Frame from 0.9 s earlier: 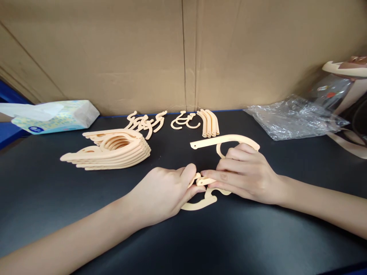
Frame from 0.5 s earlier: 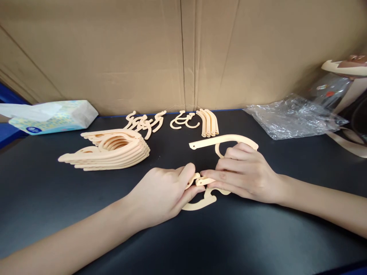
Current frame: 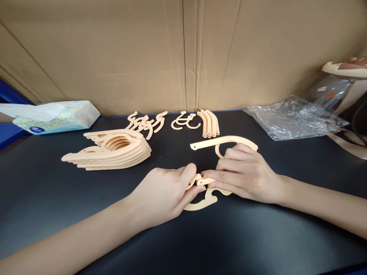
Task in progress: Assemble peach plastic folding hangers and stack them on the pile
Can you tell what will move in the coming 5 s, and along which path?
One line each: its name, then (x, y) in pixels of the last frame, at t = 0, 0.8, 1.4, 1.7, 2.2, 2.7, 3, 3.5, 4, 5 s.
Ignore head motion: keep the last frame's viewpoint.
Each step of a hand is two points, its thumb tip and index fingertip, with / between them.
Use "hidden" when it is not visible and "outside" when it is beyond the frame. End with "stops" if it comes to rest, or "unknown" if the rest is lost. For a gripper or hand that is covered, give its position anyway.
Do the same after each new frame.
peach folding hanger body with hook: (231, 156) (229, 157) (227, 160) (227, 161) (226, 162) (226, 163) (225, 163) (224, 161) (220, 164) (220, 155)
peach notched hanger end piece: (192, 183) (197, 182) hidden hidden hidden hidden hidden hidden hidden (192, 156)
left hand: (203, 186)/(188, 189) (203, 186)/(186, 191) (197, 188)/(183, 195) (197, 188)/(183, 195) (203, 192)/(185, 193) (205, 200)/(186, 196) (205, 195)/(186, 196) (200, 190)/(185, 195) (198, 189)/(184, 196) (182, 176)/(192, 182)
right hand: (212, 182)/(205, 174) (212, 185)/(205, 177) (212, 189)/(208, 182) (212, 190)/(208, 183) (211, 190)/(207, 183) (210, 191)/(209, 187) (211, 192)/(210, 186) (213, 194)/(209, 176) (223, 151)/(216, 159) (220, 147)/(212, 145)

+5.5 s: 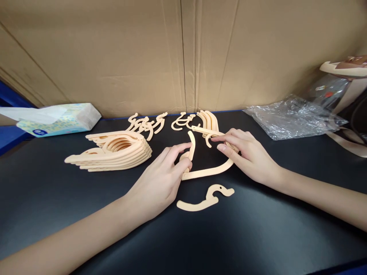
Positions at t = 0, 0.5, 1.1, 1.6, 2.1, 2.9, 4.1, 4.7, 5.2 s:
peach folding hanger body with hook: (217, 150) (217, 152) (212, 156) (211, 158) (211, 156) (211, 155) (204, 162) (204, 164) (193, 175)
peach notched hanger end piece: (190, 154) (192, 156) (194, 160) (197, 164) (200, 167) hidden (191, 159) (191, 160) (183, 162)
left hand: (177, 168)/(186, 174) (178, 169)/(188, 177) (196, 182)/(185, 182) (194, 184)/(194, 172) (193, 183)/(195, 175) (190, 180)/(197, 178) (185, 167)/(187, 162) (191, 169)/(194, 162) (189, 167)/(187, 166)
right hand: (218, 146)/(211, 143) (217, 147)/(211, 145) (214, 153)/(209, 149) (219, 148)/(210, 150) (219, 148)/(210, 145) (218, 150)/(209, 140) (213, 162)/(205, 147) (212, 166)/(203, 152) (215, 179)/(201, 166)

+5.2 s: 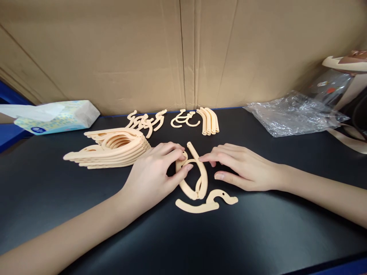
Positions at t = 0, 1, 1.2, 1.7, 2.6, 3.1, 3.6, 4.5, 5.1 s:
peach folding hanger body with hook: (193, 172) (178, 173) (178, 173) (177, 171) (174, 170) (177, 172) (179, 172) stops
peach notched hanger end piece: (209, 205) (208, 209) (212, 203) (233, 171) (222, 160) (221, 160) (216, 165) (216, 167) (214, 170)
left hand: (189, 164)/(186, 162) (183, 159)/(195, 161) (184, 159)/(194, 162) (179, 159)/(192, 165) (171, 161)/(190, 164) (193, 183)/(192, 181) (199, 182)/(190, 183) (201, 180)/(196, 178) (199, 180)/(191, 184)
right hand: (215, 176)/(200, 163) (219, 204)/(207, 183) (222, 182)/(213, 185) (220, 162)/(221, 174) (217, 166)/(208, 164) (216, 162)/(212, 163) (216, 166)/(218, 169) (213, 173)/(212, 176) (209, 175)/(208, 176)

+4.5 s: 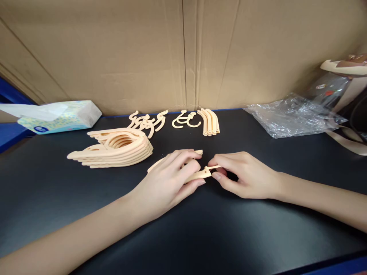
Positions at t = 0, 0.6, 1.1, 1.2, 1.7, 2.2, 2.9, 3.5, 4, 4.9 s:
peach notched hanger end piece: hidden (189, 158) (190, 159) (190, 159) (191, 161) (191, 161) (191, 162) (191, 162) (192, 162) (188, 145)
peach notched hanger end piece: (217, 167) (215, 170) (215, 172) (216, 172) (215, 175) (216, 175) (215, 175) (215, 176) (217, 179) (204, 162)
left hand: (203, 179)/(197, 177) (201, 179)/(192, 184) (201, 181)/(192, 185) (201, 180)/(192, 185) (201, 182)/(194, 185) (202, 181)/(194, 186) (201, 181)/(195, 186) (199, 182)/(194, 187) (200, 183)/(191, 187) (190, 163)/(194, 154)
right hand: (214, 173)/(213, 176) (211, 175)/(209, 176) (212, 175)/(214, 176) (212, 174)/(214, 175) (211, 176)/(217, 175) (211, 176)/(217, 175) (211, 179)/(214, 174) (211, 179)/(213, 174) (210, 183)/(215, 179) (221, 170)/(214, 178)

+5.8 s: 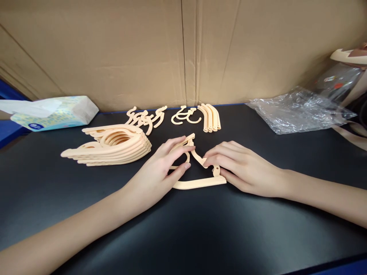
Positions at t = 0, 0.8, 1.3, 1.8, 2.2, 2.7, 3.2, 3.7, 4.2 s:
peach folding hanger body with hook: (186, 168) (186, 170) (186, 173) (188, 171) (189, 171) (190, 171) (191, 169) (192, 170) (206, 185)
peach notched hanger end piece: (188, 144) (184, 141) (180, 141) (182, 141) (182, 149) (183, 154) (187, 153) (191, 154) (193, 171)
peach notched hanger end piece: (204, 162) (204, 171) (205, 185) (213, 183) (209, 178) (208, 175) (206, 165) (206, 163) (208, 166)
left hand: (189, 163)/(197, 149) (184, 155)/(193, 149) (175, 152)/(189, 147) (176, 151)/(190, 146) (176, 152)/(190, 145) (185, 158)/(194, 152) (182, 154)/(195, 152) (178, 154)/(194, 153) (182, 168)/(200, 155)
right hand: (219, 167)/(207, 170) (214, 202)/(204, 182) (221, 207)/(209, 198) (224, 191)/(206, 195) (222, 180)/(201, 176) (222, 177)/(203, 173) (220, 167)/(203, 163) (220, 164)/(204, 159) (219, 161)/(206, 156)

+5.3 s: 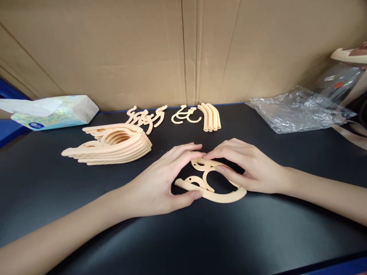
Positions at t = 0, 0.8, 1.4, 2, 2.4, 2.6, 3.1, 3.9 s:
peach folding hanger body with hook: (217, 183) (211, 178) (209, 159) (209, 160) (209, 161) (209, 162) stops
peach notched hanger end piece: (198, 183) (198, 182) (194, 168) (194, 169) (194, 171) (194, 171) (193, 171) (191, 172)
peach notched hanger end piece: (204, 165) (199, 165) (193, 153) (193, 153) (194, 154) (194, 155) (191, 155) (191, 156)
left hand: (199, 192)/(208, 157) (200, 197)/(207, 154) (198, 178)/(202, 145) (203, 184)/(204, 143) (204, 185)/(206, 144) (204, 187)/(205, 143) (201, 182)/(202, 142) (197, 178)/(200, 143)
right hand: (218, 168)/(204, 161) (219, 159)/(211, 152) (218, 155)/(229, 160) (218, 157)/(225, 162) (218, 159)/(223, 163) (219, 160)/(223, 164) (217, 161)/(226, 165) (216, 165)/(224, 167)

